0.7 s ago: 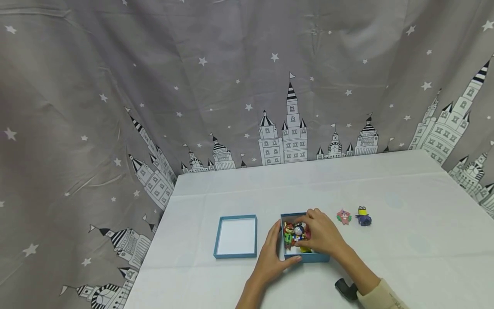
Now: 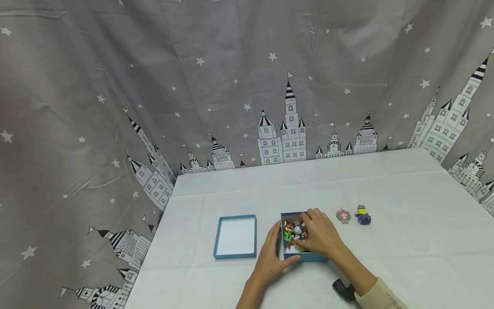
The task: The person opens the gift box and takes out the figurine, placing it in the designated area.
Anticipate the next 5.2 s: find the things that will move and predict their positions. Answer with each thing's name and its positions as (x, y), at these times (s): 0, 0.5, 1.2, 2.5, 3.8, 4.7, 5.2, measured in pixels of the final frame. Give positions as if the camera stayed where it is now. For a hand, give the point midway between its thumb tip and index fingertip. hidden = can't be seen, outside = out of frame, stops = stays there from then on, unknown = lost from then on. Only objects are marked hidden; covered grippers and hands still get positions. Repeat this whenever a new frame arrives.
white and blue bunny-eared cat figurine: (298, 232) (298, 231) (297, 230) (339, 206) (385, 209) (383, 211) (377, 211)
right hand: (286, 232) (288, 233) (288, 230) (330, 208) (375, 210) stops

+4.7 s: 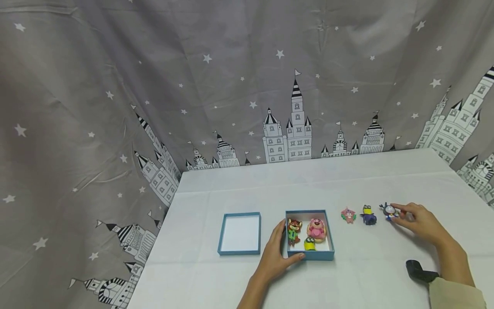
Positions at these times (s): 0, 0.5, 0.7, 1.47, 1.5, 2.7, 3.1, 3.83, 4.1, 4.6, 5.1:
right hand: (380, 212) (380, 209) (379, 207) (338, 209) (336, 209) (306, 227) stops

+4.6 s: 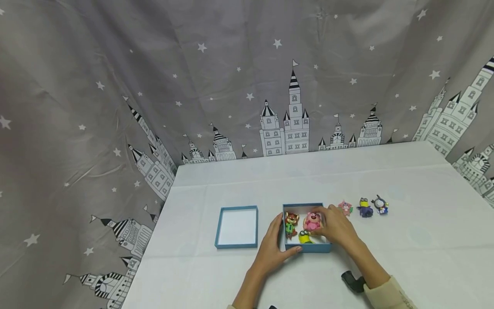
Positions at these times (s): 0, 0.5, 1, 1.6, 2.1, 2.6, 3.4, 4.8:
pink bear figurine: (313, 221) (312, 221) (315, 213) (344, 214) (353, 228) (353, 231) (353, 232) hidden
right hand: (302, 222) (301, 221) (306, 213) (334, 214) (343, 226) (342, 230) (342, 231) (300, 232)

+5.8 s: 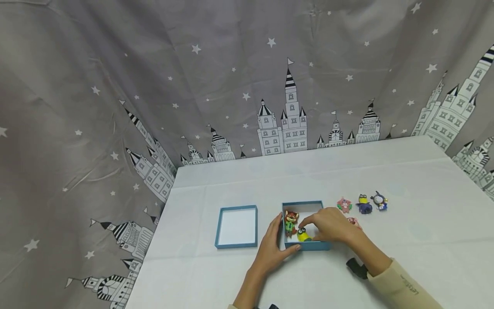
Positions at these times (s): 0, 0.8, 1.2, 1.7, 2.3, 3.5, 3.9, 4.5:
yellow minion figurine in green: (303, 235) (303, 234) (303, 233) (303, 233) (301, 232) (334, 206) (364, 208) (373, 223)
right hand: (296, 233) (293, 231) (294, 233) (295, 233) (294, 231) (326, 207) (356, 211) (364, 221)

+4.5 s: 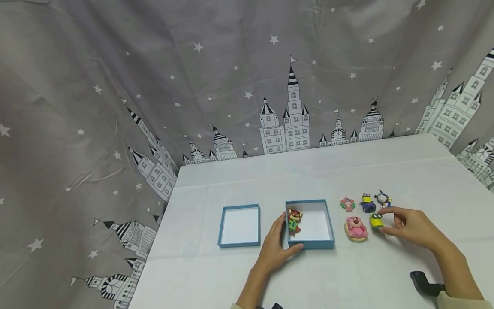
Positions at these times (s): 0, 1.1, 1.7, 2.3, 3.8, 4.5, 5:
right hand: (368, 220) (369, 222) (349, 209) (293, 215) (281, 221) stops

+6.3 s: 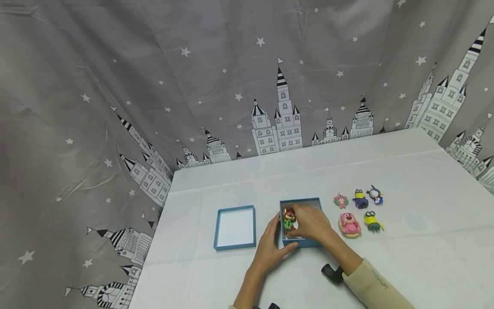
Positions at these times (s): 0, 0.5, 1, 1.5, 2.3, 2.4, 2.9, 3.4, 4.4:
fox figurine in green shirt: (289, 221) (290, 221) (290, 220) (297, 213) (353, 203) (361, 202) (388, 208) (391, 217) (390, 220)
right hand: (279, 223) (279, 222) (279, 220) (288, 212) (343, 204) (350, 203) (376, 208) (378, 217) (376, 220)

